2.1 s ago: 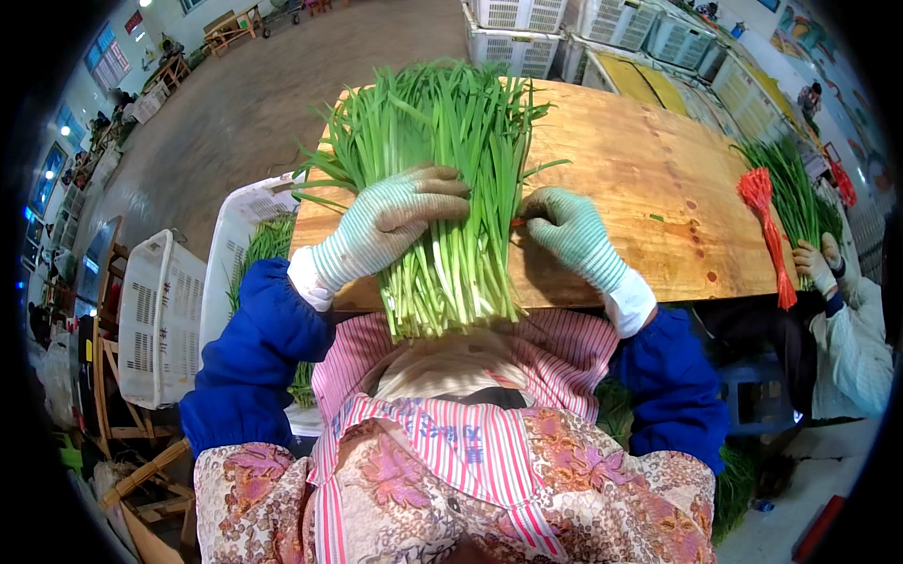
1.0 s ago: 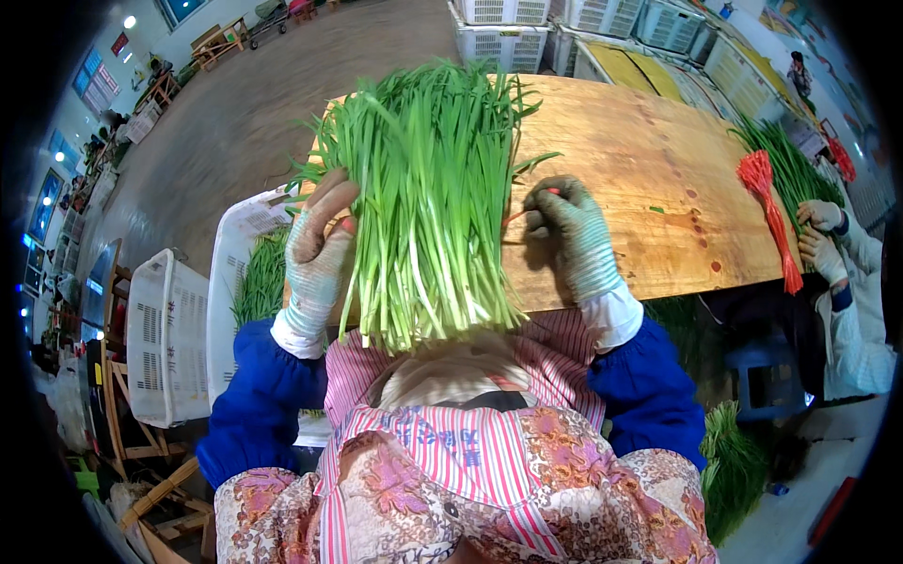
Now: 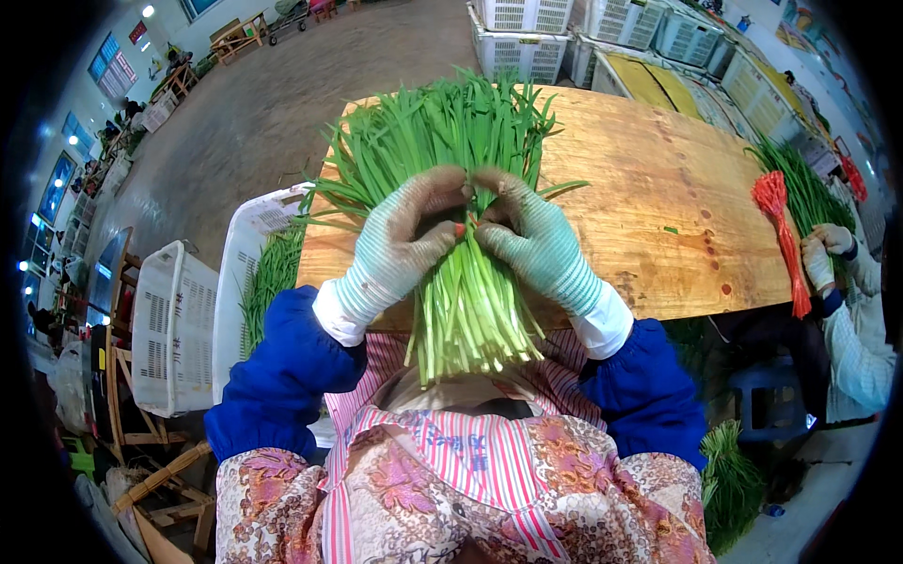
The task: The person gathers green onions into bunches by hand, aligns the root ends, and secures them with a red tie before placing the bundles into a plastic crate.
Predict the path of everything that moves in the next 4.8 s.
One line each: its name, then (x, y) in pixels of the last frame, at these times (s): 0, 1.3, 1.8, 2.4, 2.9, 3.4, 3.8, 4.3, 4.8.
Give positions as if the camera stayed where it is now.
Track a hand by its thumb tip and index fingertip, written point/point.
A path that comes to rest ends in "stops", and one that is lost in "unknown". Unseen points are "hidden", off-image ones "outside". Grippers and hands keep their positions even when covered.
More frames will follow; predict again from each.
bunch of green onions: (459, 219) (423, 229) (418, 222) (424, 229) (427, 232) (426, 229) (427, 226) (435, 229) (437, 229)
single red tie: (463, 228) (415, 206) (400, 232) (409, 251) (418, 247) (429, 243) stops
left hand: (451, 234)/(457, 180) (403, 260)/(415, 238) (405, 252)/(397, 242) (402, 256)/(411, 243) (414, 257)/(410, 243) (411, 257)/(412, 244) (408, 250)/(409, 246) (439, 233)/(438, 229) (437, 228)/(439, 219)
right hand: (476, 230)/(476, 181) (422, 221)/(424, 224) (406, 235)/(408, 233) (436, 243)/(430, 236) (439, 243)/(431, 235) (424, 248)/(423, 238) (449, 211)/(434, 195) (455, 251)/(458, 230) (455, 244)/(453, 228)

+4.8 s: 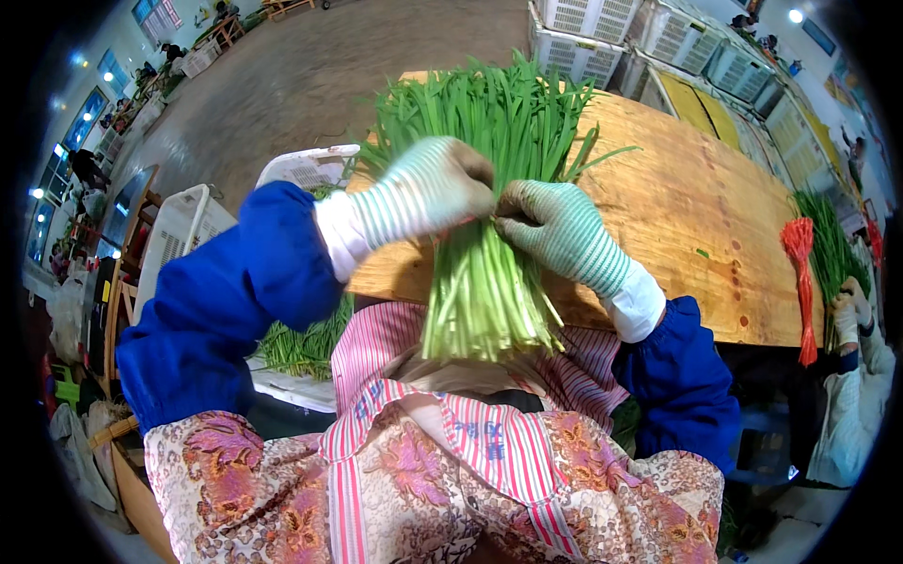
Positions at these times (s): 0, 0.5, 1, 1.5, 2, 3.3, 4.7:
bunch of green onions: (487, 209) (483, 210) (471, 210) (486, 209) (510, 212) (532, 209) (513, 55)
single red tie: (485, 218) (483, 218) (486, 218) (489, 218) hidden hidden (513, 141)
left hand: (491, 206)/(492, 198) (480, 204)/(480, 198) (467, 206)/(479, 192) (454, 235)/(482, 195) (544, 226)/(555, 217) (609, 221)/(627, 198) (504, 110)/(510, 77)
right hand: (503, 226)/(503, 211) (506, 220)/(502, 200) (465, 214)/(479, 201) (512, 217)/(515, 212) (558, 234)/(559, 225) (593, 242)/(592, 246) (569, 90)/(562, 81)

